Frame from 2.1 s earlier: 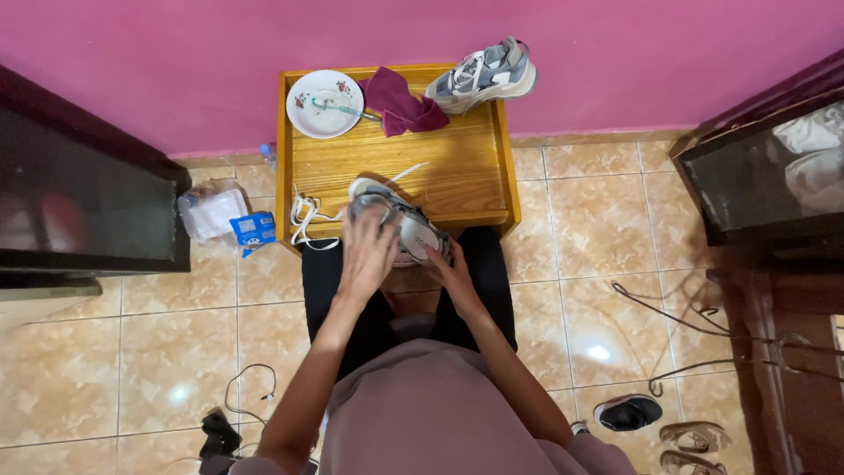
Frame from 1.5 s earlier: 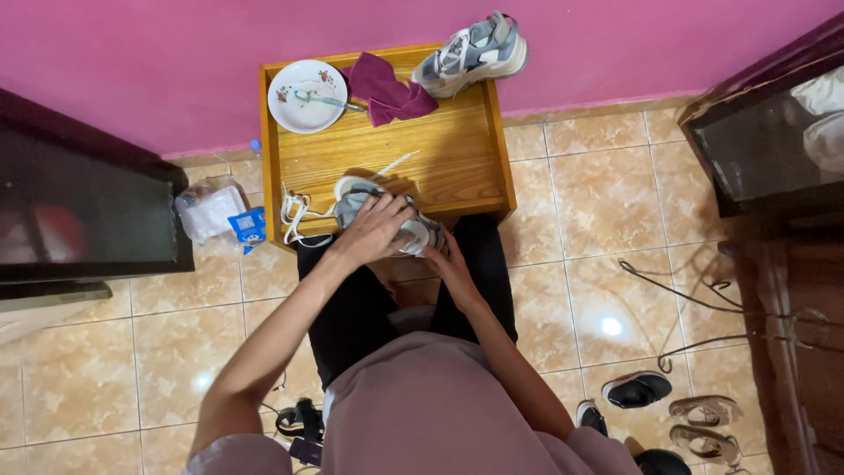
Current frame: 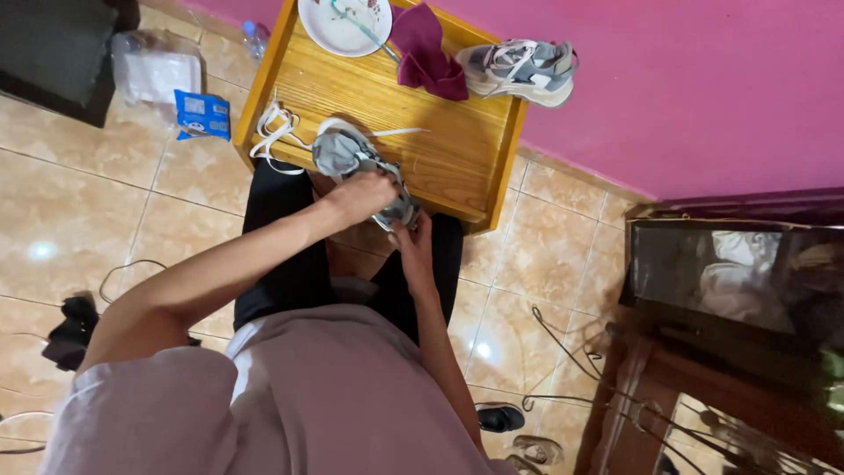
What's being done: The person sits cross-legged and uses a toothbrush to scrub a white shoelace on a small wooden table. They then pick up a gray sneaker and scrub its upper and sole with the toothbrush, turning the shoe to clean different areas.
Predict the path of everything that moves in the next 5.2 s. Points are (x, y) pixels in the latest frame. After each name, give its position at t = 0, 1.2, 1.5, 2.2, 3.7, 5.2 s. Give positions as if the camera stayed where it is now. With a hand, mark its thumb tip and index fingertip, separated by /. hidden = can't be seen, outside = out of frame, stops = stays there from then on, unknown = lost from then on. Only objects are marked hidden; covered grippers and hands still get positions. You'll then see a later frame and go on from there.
gray unlaced sneaker: (365, 173) (354, 183) (361, 172) (365, 173) (367, 168) (381, 167)
left hand: (386, 193)/(388, 195) (372, 207)/(381, 209) (373, 206)/(387, 200) (385, 181)/(390, 180) (373, 195)/(378, 199) (376, 226)/(376, 187)
right hand: (390, 217)/(411, 208) (389, 218)/(414, 210) (392, 219)/(398, 212) (393, 187)/(402, 184) (384, 206)/(393, 198) (375, 194)/(399, 182)

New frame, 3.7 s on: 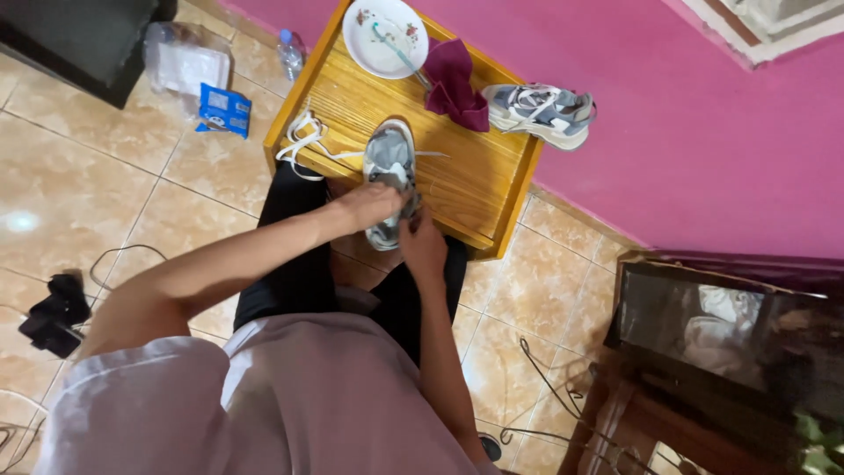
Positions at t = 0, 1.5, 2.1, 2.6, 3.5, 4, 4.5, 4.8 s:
gray unlaced sneaker: (389, 182) (402, 183) (401, 195) (398, 188) (404, 189) (391, 190) (395, 194) (402, 190)
left hand: (389, 208)/(394, 213) (387, 239)/(393, 201) (394, 206)/(396, 201) (384, 203)/(389, 197) (389, 207)/(388, 205) (389, 228)/(388, 207) (395, 206)/(401, 205) (394, 219)/(402, 200)
right hand: (403, 220)/(411, 214) (395, 208)/(418, 200) (393, 216)/(413, 208) (394, 216)/(394, 221) (406, 218)/(389, 220) (405, 218)/(384, 227) (413, 183)/(433, 171) (424, 176)/(437, 165)

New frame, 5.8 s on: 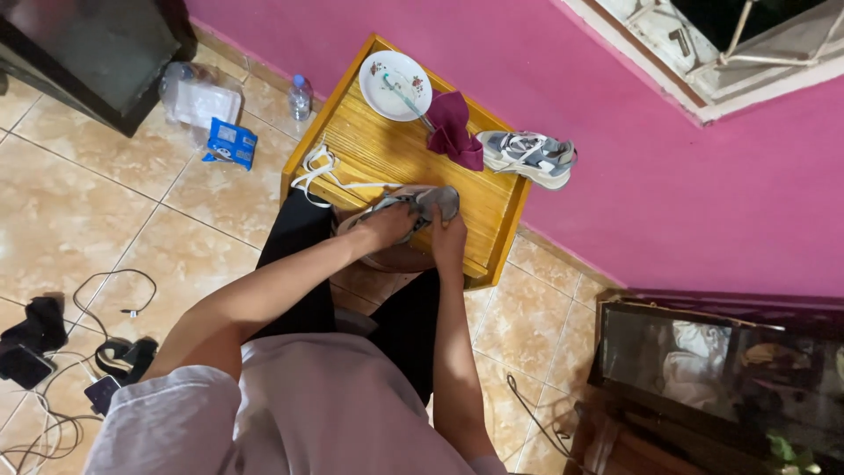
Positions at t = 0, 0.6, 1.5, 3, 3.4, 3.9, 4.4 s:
gray unlaced sneaker: (402, 214) (398, 212) (393, 220) stops
left hand: (406, 223)/(410, 214) (413, 223)/(420, 208) (401, 243)/(408, 230) (384, 241)/(403, 232) (381, 239)/(390, 232) (396, 231)/(409, 223) (356, 246)/(358, 239)
right hand: (433, 206)/(442, 200) (433, 205)/(442, 202) (434, 211)/(455, 208) (427, 224)/(444, 218) (429, 223)/(444, 219) (431, 226)/(442, 223) (430, 225)/(437, 225)

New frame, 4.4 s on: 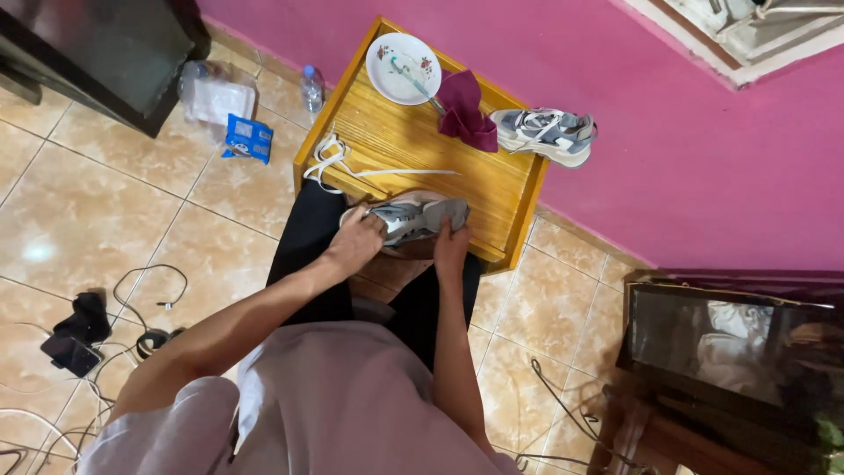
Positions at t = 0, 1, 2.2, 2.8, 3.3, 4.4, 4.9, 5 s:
gray unlaced sneaker: (406, 220) (410, 210) (416, 210) (421, 210) (410, 208) (417, 221) (410, 216) (410, 217)
left hand: (374, 242)/(377, 235) (357, 225)/(372, 196) (378, 231)/(391, 202) (392, 222)/(393, 195) (392, 231)/(387, 191) (406, 226)/(417, 202) (397, 212)/(406, 197) (391, 219)/(417, 202)
right hand: (445, 218)/(454, 217) (368, 220)/(376, 207) (404, 222)/(429, 219) (419, 224)/(417, 212) (404, 213)/(402, 225) (382, 223)/(428, 214) (421, 229)/(432, 212) (424, 230)/(430, 214)

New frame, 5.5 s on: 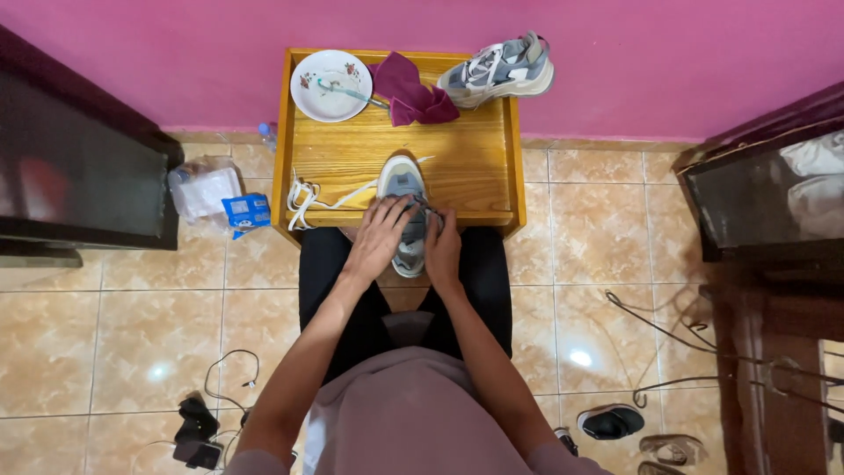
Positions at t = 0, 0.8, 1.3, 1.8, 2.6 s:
gray unlaced sneaker: (405, 215) (394, 214) (394, 214) (394, 215) (380, 205)
left hand: (397, 226)/(420, 202) (391, 229)/(379, 223) (375, 223)/(372, 220) (381, 228)/(373, 228) (390, 242)/(378, 215)
right hand: (433, 216)/(430, 213) (387, 204)/(418, 182) (390, 208)/(408, 180) (391, 206)/(411, 180) (412, 225)/(404, 192)

